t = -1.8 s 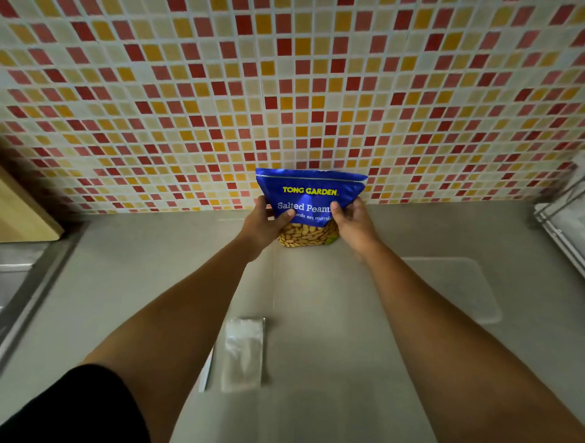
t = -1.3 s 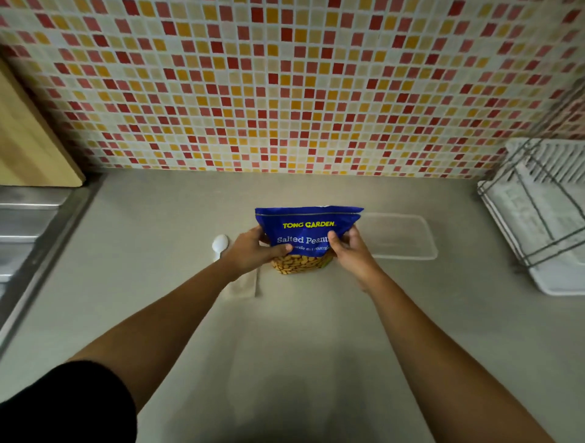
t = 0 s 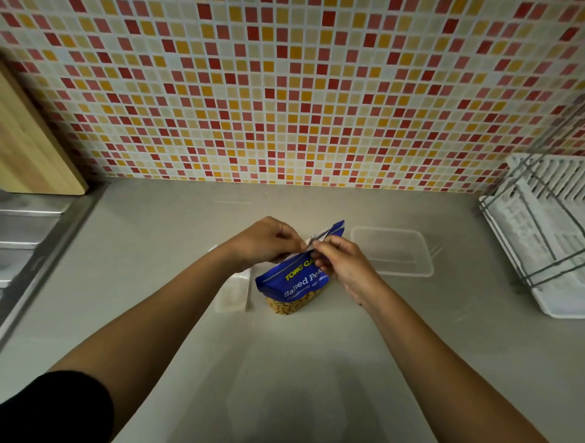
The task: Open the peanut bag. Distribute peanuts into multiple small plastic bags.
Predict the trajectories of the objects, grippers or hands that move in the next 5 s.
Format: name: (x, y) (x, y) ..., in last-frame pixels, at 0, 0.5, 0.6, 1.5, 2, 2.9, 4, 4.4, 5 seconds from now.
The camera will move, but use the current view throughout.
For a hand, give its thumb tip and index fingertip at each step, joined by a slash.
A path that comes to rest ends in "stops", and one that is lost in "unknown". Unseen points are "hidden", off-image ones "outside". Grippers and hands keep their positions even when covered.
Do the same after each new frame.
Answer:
blue salted peanut bag: (297, 276) (304, 291) (298, 287) (299, 265) (301, 258) (291, 238) stops
small clear zip bag: (233, 292) (233, 292) (233, 292) (233, 292) (233, 292) (233, 292) (247, 274) (280, 266) (301, 260)
left hand: (304, 245)/(303, 250) (297, 233)/(294, 233) (292, 224)/(291, 225) (263, 253)/(270, 245) (274, 262)/(273, 248) (227, 272)/(230, 259) (232, 263)/(233, 263) (264, 269)/(259, 260) (269, 253)/(272, 252)
right hand: (312, 242)/(312, 249) (317, 243)/(314, 256) (319, 247)/(316, 260) (332, 257)/(332, 238) (324, 263)/(319, 247) (291, 301)/(304, 282) (262, 287)/(268, 275) (294, 272)/(297, 258) (324, 257)/(327, 253)

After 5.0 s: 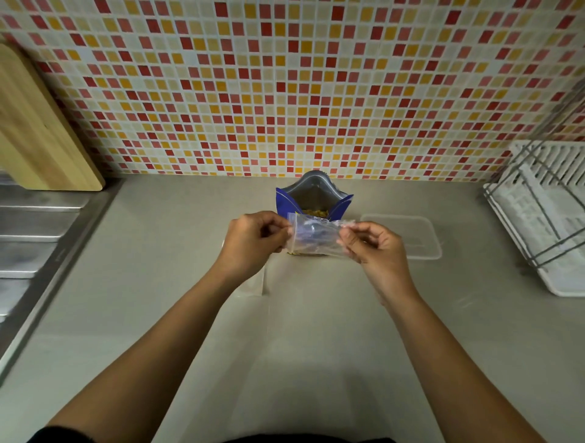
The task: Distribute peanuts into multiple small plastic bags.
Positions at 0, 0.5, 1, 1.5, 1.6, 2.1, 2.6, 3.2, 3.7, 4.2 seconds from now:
white plastic spoon: (235, 241) (235, 241) (235, 241) (235, 241) (224, 257) (237, 185) (303, 170) (313, 194) (309, 180) (284, 152)
small clear zip bag: (318, 236) (326, 235) (329, 234) (339, 230) (341, 229) (348, 214) (353, 209) (350, 210) (359, 205) (345, 196)
left hand: (288, 230)/(291, 229) (298, 227)/(302, 226) (290, 207)/(296, 212) (225, 263)/(215, 269) (225, 263)/(215, 269) (231, 203)/(235, 203) (285, 158)/(286, 164) (300, 184)/(296, 191) (284, 165)/(282, 170) (254, 145)/(253, 148)
right hand: (340, 232)/(343, 227) (306, 262)/(328, 195) (306, 246)/(320, 209) (320, 239)/(336, 207) (322, 238)/(338, 206) (329, 220)/(345, 194) (335, 207)/(352, 187) (331, 215)/(345, 194) (338, 207)/(356, 183) (325, 205)/(344, 178)

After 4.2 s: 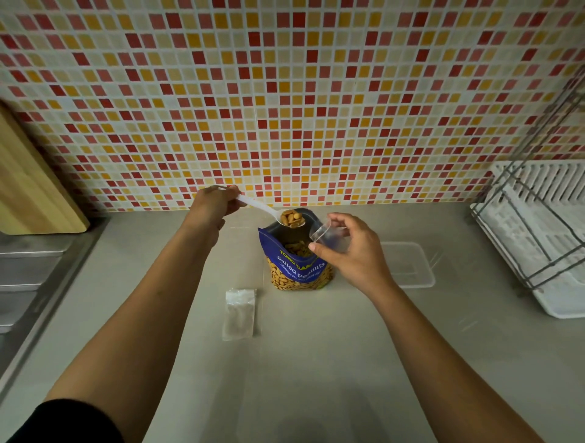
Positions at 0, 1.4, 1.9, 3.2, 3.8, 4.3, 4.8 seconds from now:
white plastic spoon: (261, 206) hidden (296, 242) (258, 205) (278, 177) (291, 206) (304, 233)
small clear zip bag: (329, 237) (335, 244) (338, 245) (326, 236) (321, 232) (334, 232) (365, 226)
left hand: (236, 186)/(235, 188) (288, 219)/(285, 230) (290, 224)/(289, 232) (232, 189)/(230, 190) (258, 138)/(262, 143) (279, 224)/(268, 213) (353, 246)/(341, 219)
right hand: (310, 245)/(328, 215) (319, 243)/(332, 225) (324, 244)/(335, 225) (307, 243)/(323, 217) (302, 236)/(321, 211) (320, 212)/(345, 202) (353, 196)/(369, 195)

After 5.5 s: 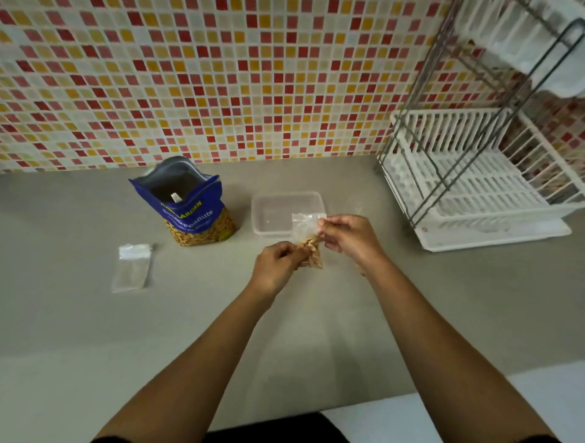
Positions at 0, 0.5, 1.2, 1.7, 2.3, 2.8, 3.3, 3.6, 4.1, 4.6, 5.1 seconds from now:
small clear zip bag: (308, 241) (321, 273) stops
small clear zip bag: (133, 268) (133, 268) (133, 268) (135, 265) (138, 263) (132, 265) (164, 223) (183, 204) (192, 195) (195, 197) (214, 191)
left hand: (310, 251)/(308, 261) (312, 279)/(307, 280) (152, 260)/(151, 261) (128, 269)/(119, 272) (127, 256)/(128, 245) (115, 242)/(111, 244) (125, 219)/(134, 218) (140, 194)/(123, 166) (169, 193)/(150, 158) (170, 186)/(157, 164) (150, 170)/(156, 157)
right hand: (320, 226)/(321, 225) (328, 257)/(329, 256) (214, 288)/(226, 272) (205, 293)/(225, 265) (202, 293)/(224, 263) (168, 273)/(187, 256) (182, 222)/(196, 194) (208, 197)/(227, 169) (159, 210)/(185, 169) (166, 214)/(194, 173) (188, 194)/(209, 164)

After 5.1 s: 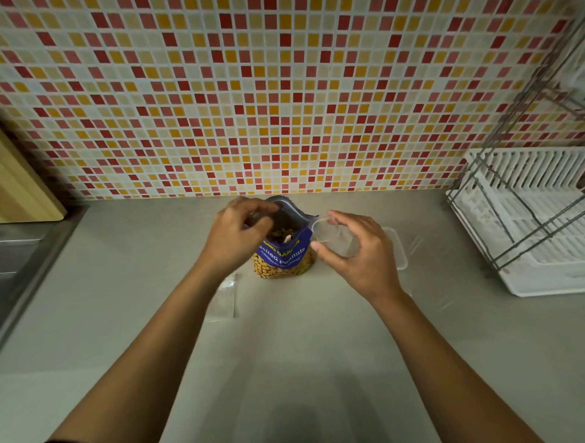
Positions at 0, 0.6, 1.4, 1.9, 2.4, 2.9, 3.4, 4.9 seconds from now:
white plastic spoon: (287, 238) (279, 235) (269, 231) (273, 223) (257, 217) (235, 194) (270, 167) (268, 220)
small clear zip bag: (333, 237) (312, 229) (314, 231) (319, 235) (321, 227) (295, 216) (298, 212) (316, 233)
left hand: (275, 215)/(277, 203) (266, 212)/(262, 210) (259, 208)/(262, 222) (257, 202)/(261, 207) (227, 199)/(235, 201) (205, 171)/(206, 172) (265, 131)/(265, 142) (246, 201)/(252, 204)
right hand: (314, 241)/(328, 211) (293, 235)/(305, 210) (298, 231)/(305, 212) (303, 231)/(308, 215) (302, 229)/(313, 204) (279, 226)/(292, 200) (275, 212)/(288, 190) (305, 227)/(312, 212)

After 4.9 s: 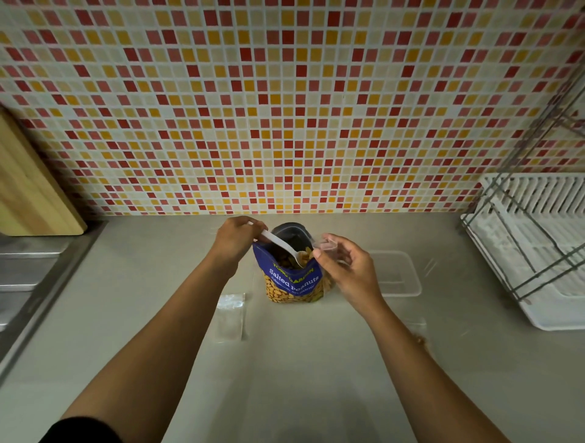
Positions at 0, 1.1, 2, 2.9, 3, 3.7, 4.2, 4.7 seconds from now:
white plastic spoon: (280, 242) (270, 210) (276, 254) (271, 249) stops
small clear zip bag: (327, 258) (310, 246) (334, 256) (382, 304) (386, 311) (392, 348) stops
left hand: (259, 223)/(265, 226) (249, 180)/(256, 189) (268, 237)/(265, 235) (375, 316)/(375, 315) (384, 329)/(385, 328) (362, 342)/(357, 341) (230, 323)/(220, 320) (221, 324)/(215, 331)
right hand: (316, 252)/(324, 236) (290, 248)/(304, 226) (329, 230)/(343, 233) (389, 280)/(390, 279) (391, 292)/(393, 291) (388, 318)/(385, 311) (279, 364)/(292, 340) (279, 363)/(292, 329)

